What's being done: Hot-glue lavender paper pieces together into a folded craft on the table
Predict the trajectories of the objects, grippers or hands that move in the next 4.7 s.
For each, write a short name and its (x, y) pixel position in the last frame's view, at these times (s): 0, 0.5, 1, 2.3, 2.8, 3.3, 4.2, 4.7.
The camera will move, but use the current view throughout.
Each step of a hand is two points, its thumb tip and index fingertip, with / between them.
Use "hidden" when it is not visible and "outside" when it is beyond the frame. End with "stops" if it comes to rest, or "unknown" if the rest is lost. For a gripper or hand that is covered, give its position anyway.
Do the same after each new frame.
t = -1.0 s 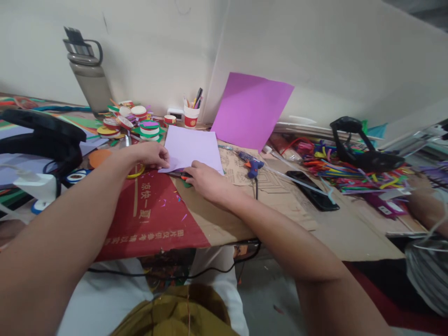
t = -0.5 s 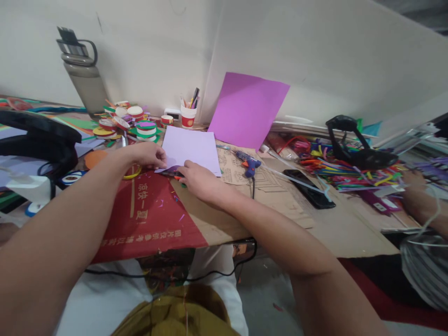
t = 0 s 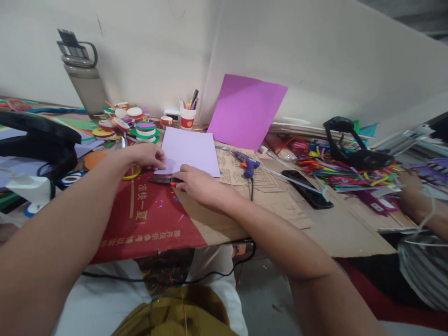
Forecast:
orange utility knife: (170, 181) (176, 193) (189, 195) stops
lavender paper sheet: (189, 151) (189, 151) (191, 151) (190, 153) (191, 150) (191, 150) (195, 150) (213, 143)
lavender paper strip: hidden hidden hidden hidden (188, 172) (188, 172) (191, 173) (197, 144)
left hand: (165, 169)/(161, 168) (169, 166)/(162, 166) (174, 172)/(172, 164) (170, 159)/(160, 161) (168, 150)/(166, 157) (171, 167)/(164, 166) (168, 169)/(162, 166) (172, 127)/(169, 146)
right hand: (177, 184)/(173, 180) (187, 199)/(181, 192) (213, 156)/(213, 158) (214, 165)/(213, 162) (216, 166)/(215, 159) (212, 167)/(219, 153) (212, 160)/(211, 158) (226, 138)/(226, 132)

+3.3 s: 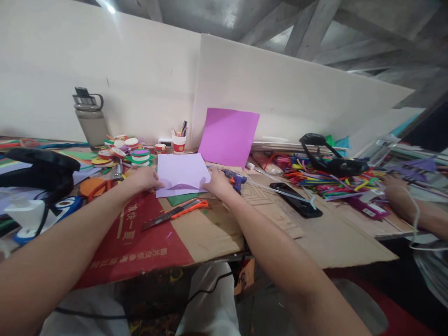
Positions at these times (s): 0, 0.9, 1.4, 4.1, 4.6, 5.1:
lavender paper sheet: (182, 171) (185, 171) (200, 163) hidden (189, 187) (189, 187)
lavender paper strip: (179, 192) (182, 193) (184, 164) hidden (160, 184) hidden
blue hot glue gun: (235, 178) (235, 178) (235, 178) (214, 149) (184, 152) (187, 158)
left hand: (163, 188)/(157, 188) (161, 190)/(154, 188) (163, 153)/(161, 169) unknown
right hand: (203, 186)/(209, 172) (202, 179)/(201, 177) (210, 158)/(210, 153) (215, 163)/(216, 159) (185, 167)/(183, 159) (184, 166)/(185, 165)

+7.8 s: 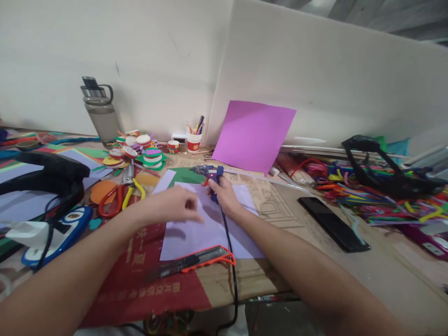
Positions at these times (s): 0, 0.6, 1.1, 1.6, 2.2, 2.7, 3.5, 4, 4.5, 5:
orange utility knife: (191, 261) (194, 241) (145, 176) (140, 185) stops
blue hot glue gun: (213, 174) (212, 172) (213, 173) (218, 168) (198, 180) (199, 180) (201, 179) (203, 179) (202, 179) (194, 180)
left hand: (199, 216)/(189, 212) (190, 245)/(191, 236) (148, 183)/(137, 183) (197, 203)/(192, 203) (193, 208)/(193, 202) (192, 208)/(193, 201) (192, 208)/(193, 203) (192, 209)/(193, 204) (192, 209)/(193, 203) (191, 208)/(194, 198)
right hand: (208, 178)/(208, 179) (208, 179)/(207, 180) (208, 179)/(208, 179) (214, 173)/(212, 174) (199, 188)/(197, 183) (200, 188)/(199, 184) (203, 188)/(203, 183) (205, 188)/(206, 184) (205, 187)/(205, 184) (196, 188)/(197, 183)

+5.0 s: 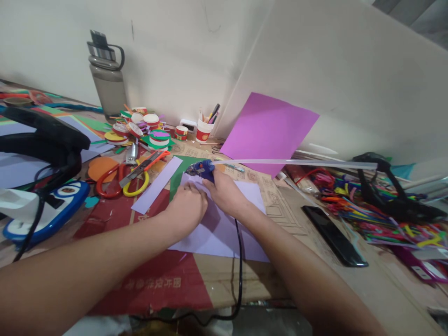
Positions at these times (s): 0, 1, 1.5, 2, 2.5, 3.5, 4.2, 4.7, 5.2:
left hand: (197, 199)/(199, 189) (197, 199)/(199, 193) (197, 199)/(199, 192) (196, 200)/(198, 195) (196, 201)/(197, 197) stops

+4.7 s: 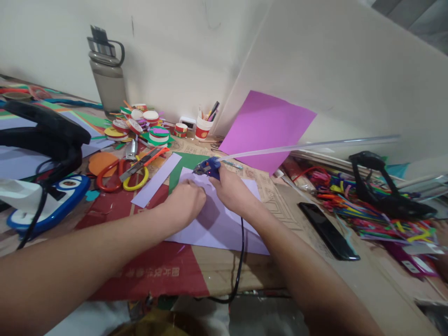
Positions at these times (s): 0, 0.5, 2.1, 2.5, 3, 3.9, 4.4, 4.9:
lavender paper strip: (157, 180) (157, 180) (154, 184) (154, 182) (160, 180) (183, 201) (177, 201) (179, 203)
blue hot glue gun: (209, 167) (205, 167) (263, 174) (257, 180) (261, 184) stops
left hand: (193, 196)/(195, 195) (195, 195)/(195, 195) (170, 171)/(167, 158) (170, 172)/(164, 164) (168, 161)/(165, 159) (194, 178)/(183, 184) (187, 177)/(177, 185) (186, 178)/(179, 182)
right hand: (211, 177)/(211, 172) (208, 176)/(207, 172) (257, 176)/(258, 178) (262, 177)/(267, 180) (220, 166)/(221, 169) (197, 165)/(197, 168) (195, 166)/(198, 164) (197, 168)/(191, 169)

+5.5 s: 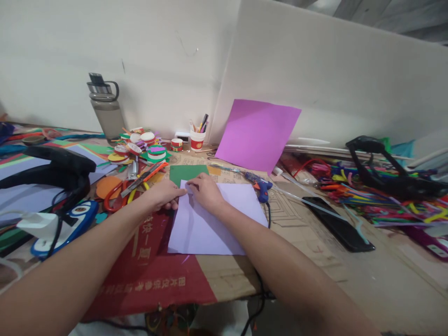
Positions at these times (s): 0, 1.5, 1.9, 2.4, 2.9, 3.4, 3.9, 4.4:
left hand: (186, 192)/(177, 201) (186, 195)/(176, 207) (186, 195)/(176, 208) (183, 196)/(176, 207) (185, 197)/(175, 209) (184, 198)/(174, 211) stops
right hand: (191, 184)/(186, 185) (201, 187)/(190, 177) (196, 190)/(189, 184) (194, 190)/(185, 184) (191, 193)/(182, 185) (196, 191)/(185, 185) (193, 192)/(183, 174) (197, 189)/(187, 170)

